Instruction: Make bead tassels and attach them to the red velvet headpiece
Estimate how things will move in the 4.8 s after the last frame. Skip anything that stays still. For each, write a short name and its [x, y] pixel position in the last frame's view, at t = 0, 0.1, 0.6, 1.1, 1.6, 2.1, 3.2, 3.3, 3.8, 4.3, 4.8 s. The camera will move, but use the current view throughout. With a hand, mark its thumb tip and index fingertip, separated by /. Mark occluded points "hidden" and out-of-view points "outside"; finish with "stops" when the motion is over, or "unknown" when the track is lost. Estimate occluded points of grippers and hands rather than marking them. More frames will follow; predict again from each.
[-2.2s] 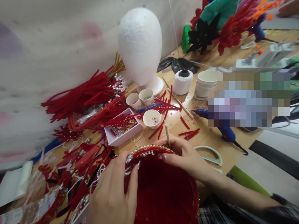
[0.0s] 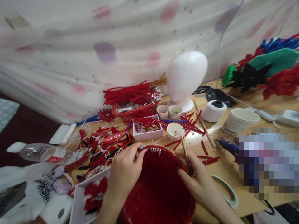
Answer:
red velvet headpiece with bead trim: [158, 187] [158, 187] [159, 188] [157, 189] [158, 188] [157, 179] [157, 179] [157, 179] [157, 179] [158, 187] [162, 186]
short wooden pencil-like stick: [185, 151] [185, 151] [184, 149] [183, 148] [189, 147] [209, 136] [204, 153] [204, 153] [204, 153] hidden hidden
left hand: [142, 147]/[143, 145] [142, 149]/[144, 146] [141, 151]/[144, 147] [138, 159]/[144, 146] [105, 183]/[110, 176] [147, 195]/[147, 197] outside outside [166, 189]/[169, 196] [130, 160]/[127, 164] [130, 158]/[128, 157]
right hand: [179, 166]/[170, 154] [179, 167]/[170, 155] [179, 166]/[171, 156] [179, 169]/[171, 158] [175, 164]/[175, 155] [201, 150]/[205, 137] outside outside [224, 191]/[221, 205] [174, 170]/[173, 151] [171, 171]/[165, 151]

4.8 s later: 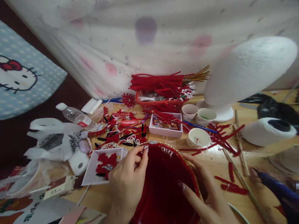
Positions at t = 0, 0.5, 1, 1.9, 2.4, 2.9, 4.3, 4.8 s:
red velvet headpiece with bead trim: [164, 185] [164, 187] [163, 187] [164, 187] [164, 187] [165, 185] outside [281, 11]
left hand: [143, 149]/[141, 147] [148, 153]/[149, 153] [140, 156]/[143, 154] [144, 151]/[143, 141] [144, 150]/[144, 143] [145, 148]/[145, 144] unknown

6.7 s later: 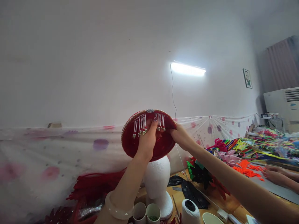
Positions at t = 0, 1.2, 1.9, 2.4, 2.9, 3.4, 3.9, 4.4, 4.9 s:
red velvet headpiece with bead trim: [149, 134] [154, 131] [155, 130] [155, 130] [156, 127] [157, 126] stops
left hand: [157, 119]/[158, 121] [156, 123]/[156, 123] [156, 127]/[153, 128] [157, 125]/[156, 125] [154, 128]/[153, 129] [160, 130]/[157, 130] [158, 129]/[156, 128] [160, 130]/[157, 130] [161, 129]/[160, 128]
right hand: [167, 131]/[158, 123] [173, 131]/[164, 120] [174, 130]/[165, 118] [175, 131]/[166, 118] [175, 130]/[168, 115] [177, 131]/[169, 115] stops

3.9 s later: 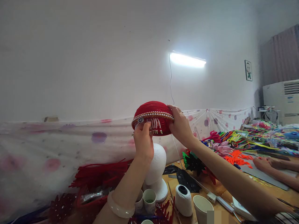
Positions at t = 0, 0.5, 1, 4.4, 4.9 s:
red velvet headpiece with bead trim: [153, 118] [152, 118] [153, 118] [155, 148] [153, 146]
left hand: [152, 121]/[150, 120] [154, 121]/[151, 122] [155, 121]/[154, 120] [145, 146]/[147, 147] [143, 153]/[145, 154]
right hand: [173, 122]/[166, 107] [173, 123]/[165, 107] [173, 122]/[166, 106] [164, 163]/[163, 145] [159, 150]/[158, 151]

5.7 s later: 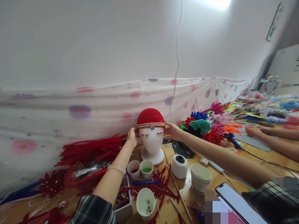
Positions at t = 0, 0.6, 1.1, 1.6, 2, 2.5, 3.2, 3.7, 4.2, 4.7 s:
red velvet headpiece with bead trim: [150, 119] [151, 118] [149, 118] [149, 117] [148, 115] [147, 104] outside hidden outside outside
right hand: [160, 125]/[159, 127] [159, 119]/[157, 127] [158, 120]/[155, 127] [156, 122]/[155, 125] [158, 115]/[154, 124] [158, 107]/[152, 112] outside unknown

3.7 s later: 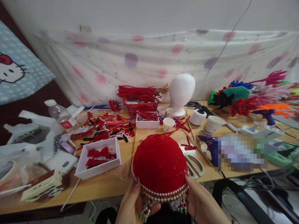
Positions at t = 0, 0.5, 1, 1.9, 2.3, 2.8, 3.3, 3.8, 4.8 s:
red velvet headpiece with bead trim: [160, 167] [156, 146] [157, 142] stops
left hand: [142, 178]/[139, 167] [142, 157]/[138, 156] [142, 158]/[140, 149] [152, 178]/[155, 173] [147, 178]/[155, 172] [148, 174]/[153, 170] [154, 173]/[150, 165] [153, 173]/[150, 165] [151, 173]/[149, 165]
right hand: [180, 172]/[171, 170] [170, 157]/[168, 158] [175, 158]/[171, 149] [194, 186]/[184, 178] [251, 182]/[237, 181] [231, 164]/[247, 153] [227, 164]/[251, 154] [256, 172]/[260, 162] [257, 170]/[248, 162]

